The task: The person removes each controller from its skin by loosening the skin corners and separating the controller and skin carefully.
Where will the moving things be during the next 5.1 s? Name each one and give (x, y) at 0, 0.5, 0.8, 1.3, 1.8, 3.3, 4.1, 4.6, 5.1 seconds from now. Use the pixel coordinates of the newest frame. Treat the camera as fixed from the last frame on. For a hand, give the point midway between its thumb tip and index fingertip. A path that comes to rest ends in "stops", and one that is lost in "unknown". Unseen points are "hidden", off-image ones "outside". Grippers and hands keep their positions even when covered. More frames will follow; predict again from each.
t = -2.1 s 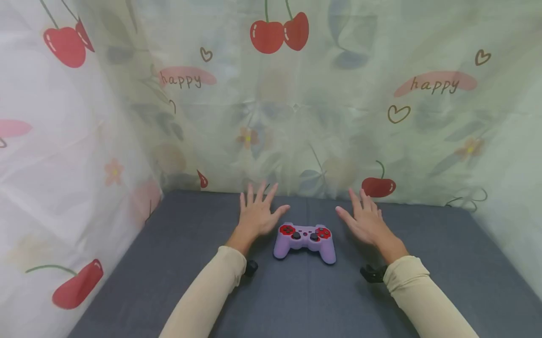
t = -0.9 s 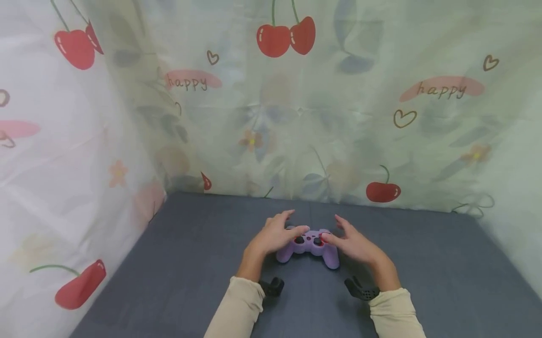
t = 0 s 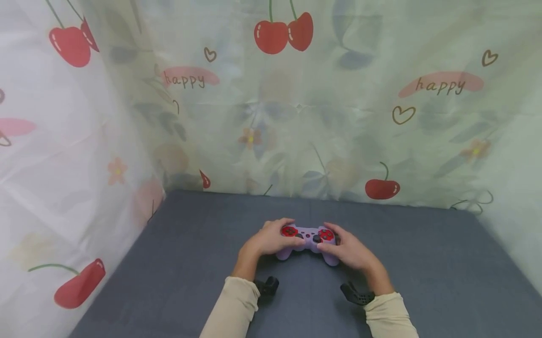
red game controller: (308, 238) (309, 239) (308, 236) (308, 227) (310, 223) (310, 221) (310, 223) (311, 235) (312, 238)
purple silicone controller skin: (308, 242) (309, 242) (308, 239) (308, 230) (310, 224) (312, 226) (312, 228) (308, 237) (309, 240)
left hand: (298, 227) (299, 227) (298, 225) (300, 217) (303, 208) (305, 216) (305, 218) (307, 227) (308, 233)
right hand: (319, 231) (318, 231) (319, 229) (323, 222) (325, 217) (321, 220) (322, 228) (320, 241) (318, 241)

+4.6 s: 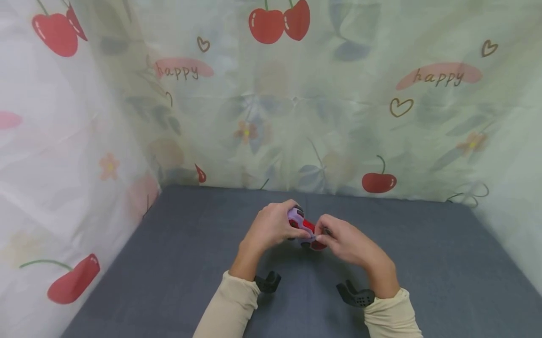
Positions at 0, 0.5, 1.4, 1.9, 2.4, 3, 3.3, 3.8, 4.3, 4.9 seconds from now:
left hand: (303, 222) (305, 227) (299, 227) (296, 224) (293, 223) (290, 214) (292, 217) (294, 226) stops

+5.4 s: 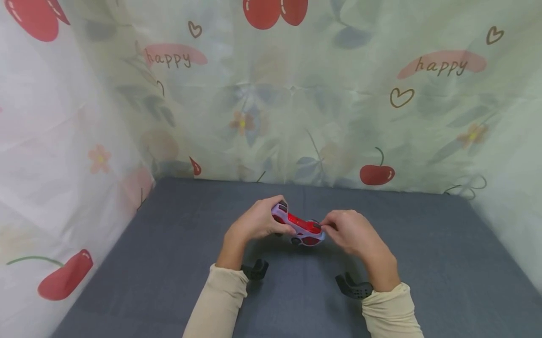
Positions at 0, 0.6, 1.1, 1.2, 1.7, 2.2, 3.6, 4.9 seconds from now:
red game controller: (299, 225) (300, 225) (300, 226) (301, 227) (306, 233) (309, 236) (311, 238) (303, 227)
purple silicone controller skin: (298, 231) (299, 230) (299, 231) (300, 233) (303, 237) (305, 240) (308, 242) (302, 233)
left hand: (291, 220) (292, 221) (291, 222) (292, 222) (298, 228) (300, 230) (303, 232) (292, 222)

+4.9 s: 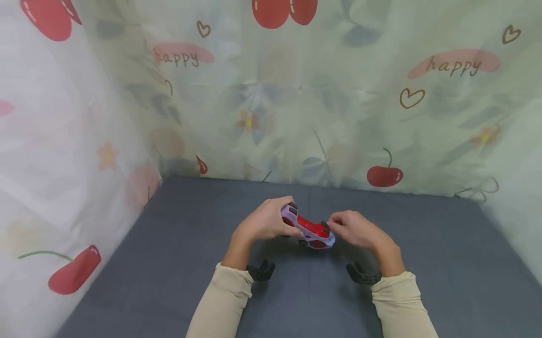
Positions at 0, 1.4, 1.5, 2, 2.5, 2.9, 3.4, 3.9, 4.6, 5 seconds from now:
red game controller: (308, 228) (301, 193) (300, 191) (297, 185) (293, 187) (297, 191) (311, 196) (314, 201) (316, 206) (316, 210)
purple silicone controller skin: (307, 234) (305, 197) (304, 196) (303, 189) (296, 192) (300, 195) (312, 200) (314, 207) (316, 211) (316, 214)
left hand: (298, 222) (292, 191) (291, 190) (286, 184) (283, 185) (288, 189) (302, 193) (307, 200) stops
right hand: (328, 227) (331, 195) (332, 193) (336, 189) (325, 193) (319, 192) (329, 188) (330, 192) (329, 195) (328, 199)

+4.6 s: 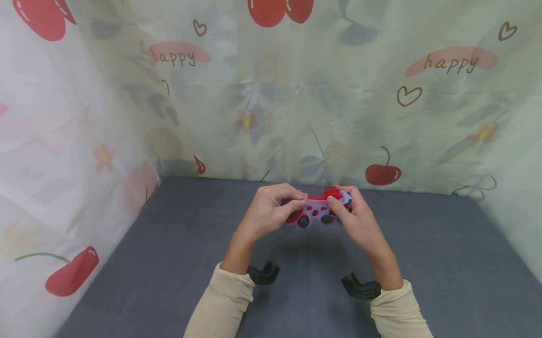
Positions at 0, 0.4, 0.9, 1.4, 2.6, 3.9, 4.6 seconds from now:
red game controller: (314, 205) (314, 209) (314, 208) (315, 216) (314, 219) (314, 220) (320, 221)
purple silicone controller skin: (314, 210) (314, 213) (314, 212) (315, 220) (315, 219) (315, 219) (321, 220)
left hand: (307, 201) (305, 203) (303, 197) (302, 204) (298, 194) stops
right hand: (328, 194) (326, 198) (322, 195) (323, 199) (323, 203) (324, 204) (330, 205)

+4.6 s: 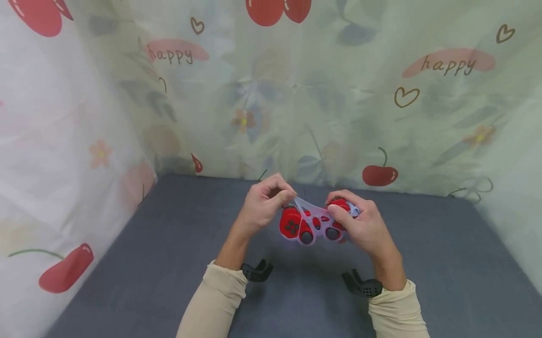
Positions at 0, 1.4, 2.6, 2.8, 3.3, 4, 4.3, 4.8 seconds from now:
red game controller: (316, 222) (333, 199) (324, 200) (329, 195) (328, 196) (306, 190) (304, 190) (306, 194)
purple silicone controller skin: (317, 221) (329, 208) (322, 209) (326, 204) (326, 204) (307, 198) (305, 198) (306, 203)
left hand: (293, 194) (304, 205) (298, 189) (293, 183) (310, 194) (298, 190) (297, 190) (301, 195)
right hand: (326, 205) (347, 184) (338, 186) (342, 184) (344, 183) (329, 187) (324, 189) (322, 199)

